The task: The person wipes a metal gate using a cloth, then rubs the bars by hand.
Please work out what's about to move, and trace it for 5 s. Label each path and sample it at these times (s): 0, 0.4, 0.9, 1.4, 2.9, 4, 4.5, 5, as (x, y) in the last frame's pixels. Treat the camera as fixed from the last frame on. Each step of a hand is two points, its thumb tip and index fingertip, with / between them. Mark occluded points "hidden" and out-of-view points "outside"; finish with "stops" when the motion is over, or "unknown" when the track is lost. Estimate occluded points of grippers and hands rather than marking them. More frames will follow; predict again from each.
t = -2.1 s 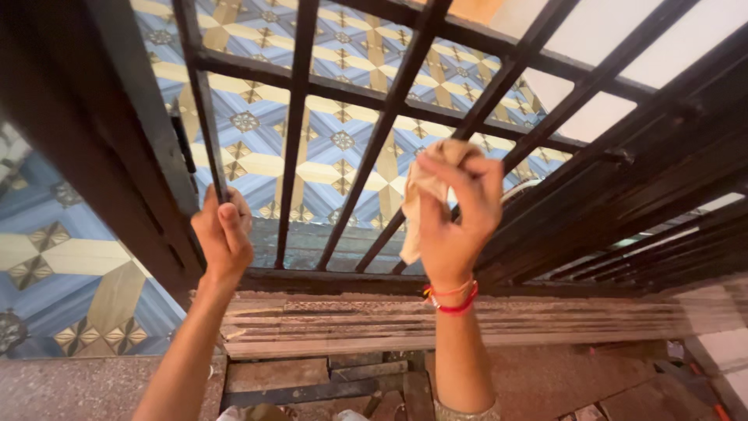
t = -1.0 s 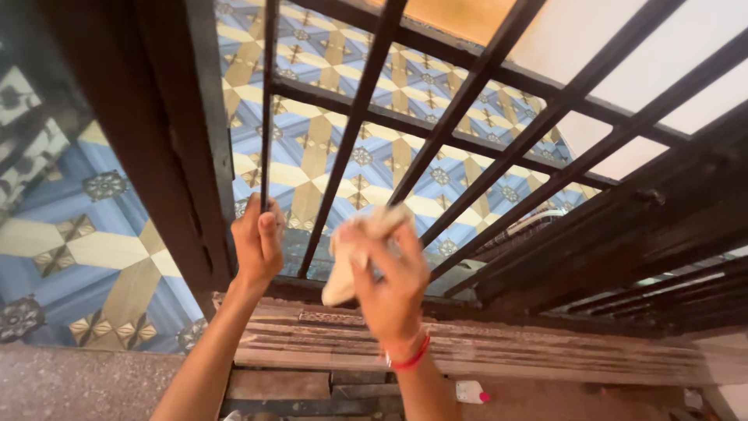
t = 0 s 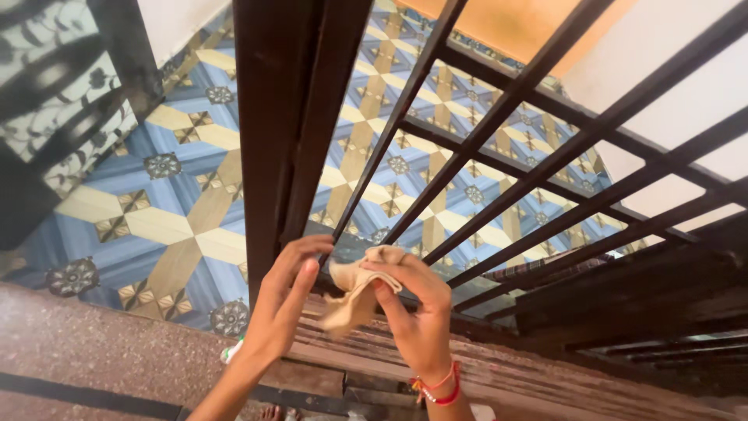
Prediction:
beige cloth: (360, 287) (355, 320) (342, 247) (372, 171) (331, 318) (353, 284) (391, 313) (378, 292)
left hand: (313, 262)/(327, 248) (366, 328)/(361, 315) (312, 245)/(298, 238) (349, 210)/(358, 162) (313, 325)/(314, 308) (340, 304)/(347, 264) (365, 337)/(373, 300) (382, 325)/(387, 278)
right hand: (368, 280)/(367, 260) (359, 290)/(367, 283) (397, 268)/(394, 263) (394, 228)/(407, 153) (362, 343)/(367, 325) (344, 322)/(375, 271) (390, 345)/(417, 318) (375, 315)/(395, 282)

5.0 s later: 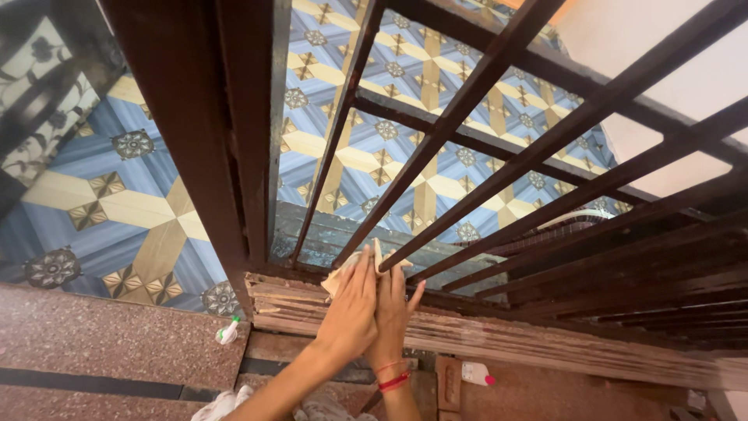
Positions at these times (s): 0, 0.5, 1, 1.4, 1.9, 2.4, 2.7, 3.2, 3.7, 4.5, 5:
beige cloth: (360, 269) (360, 270) (367, 281) (374, 284) (366, 265) (376, 293) (404, 294) (404, 276) (432, 289) (485, 302) (491, 287)
left hand: (365, 304)/(369, 254) (365, 296)/(387, 238) (363, 332)/(348, 296) (348, 291)/(350, 282) (355, 299)/(363, 259) (363, 303)/(370, 285) (389, 302)/(393, 281) (399, 294)/(406, 268) (446, 319)/(431, 281) (500, 348)/(484, 298) (512, 323)/(492, 278)
right hand: (357, 293)/(377, 258) (358, 296)/(380, 262) (366, 299)/(384, 267) (361, 300)/(377, 264) (371, 305)/(379, 261) (374, 325)/(396, 289) (403, 321)/(433, 295) (397, 308)/(422, 274) (440, 311)/(460, 286) (481, 328)/(507, 308) (485, 306)/(502, 287)

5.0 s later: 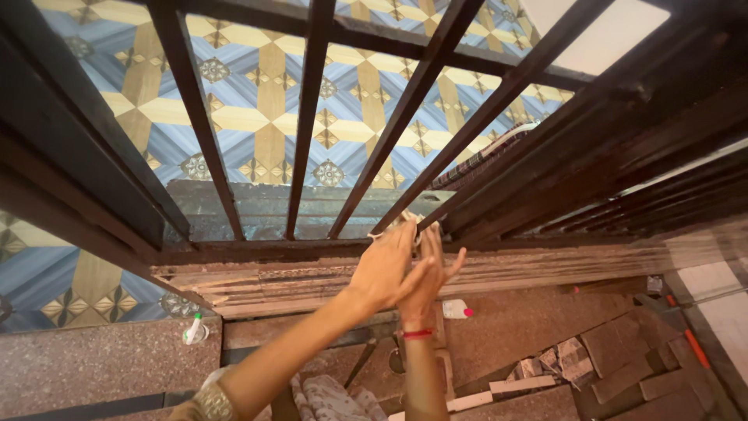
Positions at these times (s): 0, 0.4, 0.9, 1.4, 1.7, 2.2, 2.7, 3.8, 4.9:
beige cloth: (409, 228) (387, 279) (358, 311) (273, 259) (261, 252) (242, 240) (249, 224) (366, 241) (250, 212)
left hand: (431, 259)/(408, 219) (366, 289)/(369, 259) (328, 324)/(342, 306) (244, 249)/(242, 247) (222, 240)/(216, 239) (189, 264)/(186, 251) (125, 162)/(137, 159) (127, 163)/(139, 162) (127, 168)/(136, 161)
right hand: (408, 248)/(423, 225) (402, 293)/(418, 273) (380, 307)/(385, 293) (282, 258)/(299, 229) (298, 240)/(312, 212) (232, 259)/(232, 231) (180, 267)/(188, 252) (331, 272)/(352, 235) (215, 245)/(228, 207)

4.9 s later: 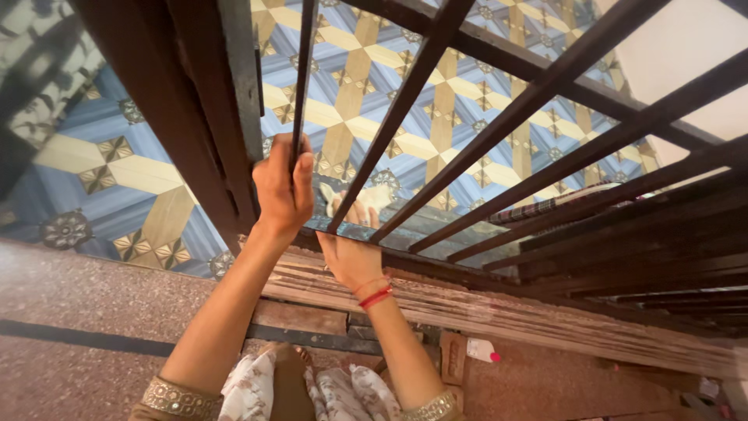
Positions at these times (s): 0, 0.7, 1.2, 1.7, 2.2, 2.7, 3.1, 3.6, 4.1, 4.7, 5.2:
beige cloth: (355, 208) (379, 217) (465, 247) (446, 256) (449, 264) (405, 258) (398, 242) (379, 239) (348, 226) (340, 220) (342, 221)
left hand: (306, 151)/(307, 146) (306, 153)/(307, 149) (306, 151)/(307, 149) (306, 149)/(304, 146) (308, 149)/(308, 151) (307, 151)/(307, 152) (307, 151)/(307, 150) (305, 151)/(308, 148) (316, 164)/(312, 157) stops
right hand: (318, 230)/(338, 199) (343, 236)/(363, 210) (441, 246)/(459, 231) (409, 270)/(424, 256) (413, 280)/(434, 255) (394, 292)/(401, 253) (371, 269)/(373, 237) (354, 272)/(357, 234) (307, 262)/(310, 246) (302, 263)/(308, 239) (302, 265)/(309, 232)

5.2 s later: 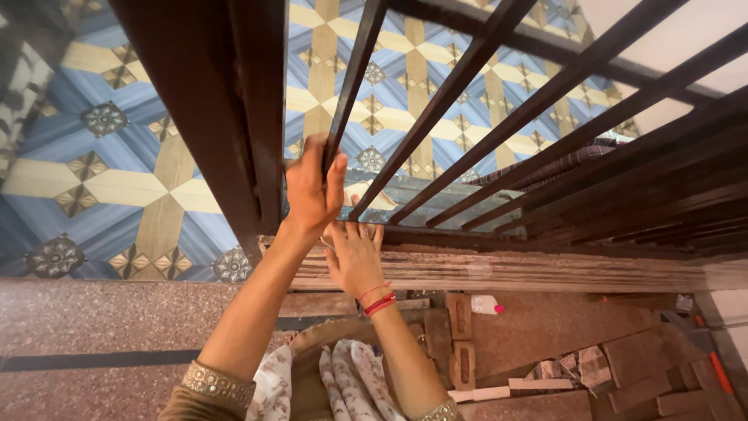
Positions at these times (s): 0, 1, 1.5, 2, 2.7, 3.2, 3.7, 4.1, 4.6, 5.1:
beige cloth: (360, 205) (354, 210) (451, 223) (355, 205) (410, 209) (410, 211) (373, 207) (363, 204) (364, 205) (378, 206)
left hand: (343, 153)/(337, 148) (331, 148)/(326, 134) (335, 150)/(328, 146) (335, 153)/(329, 147) (332, 150)/(328, 146) (327, 152)/(323, 143) (330, 153)/(326, 145) stops
right hand: (329, 252)/(331, 220) (324, 249)/(328, 211) (432, 245)/(437, 224) (324, 252)/(324, 227) (379, 234)/(395, 214) (378, 238)/(399, 217) (344, 246)/(348, 233) (340, 235)/(333, 228) (341, 237)/(339, 227) (357, 234)/(352, 212)

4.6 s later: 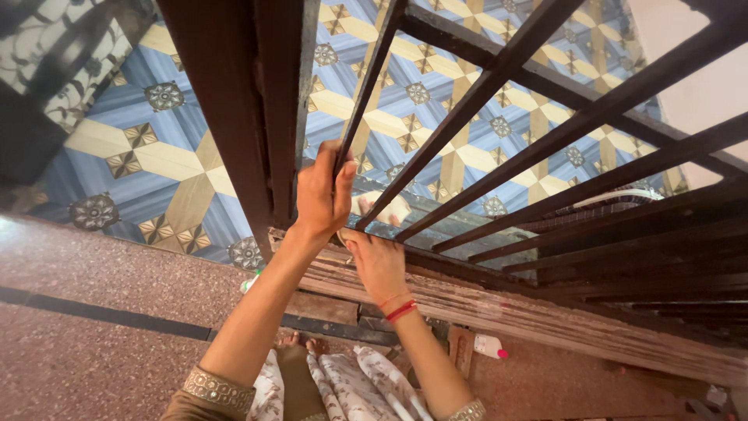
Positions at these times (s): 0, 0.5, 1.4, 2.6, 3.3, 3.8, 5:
beige cloth: (376, 218) (389, 221) (432, 240) (450, 239) (368, 220) (391, 253) (374, 232)
right hand: (348, 243)/(348, 233) (363, 244)/(363, 221) (415, 251)/(420, 233) (428, 244)/(445, 220) (337, 255)/(338, 228) (389, 261)/(394, 241) (347, 244)/(349, 234)

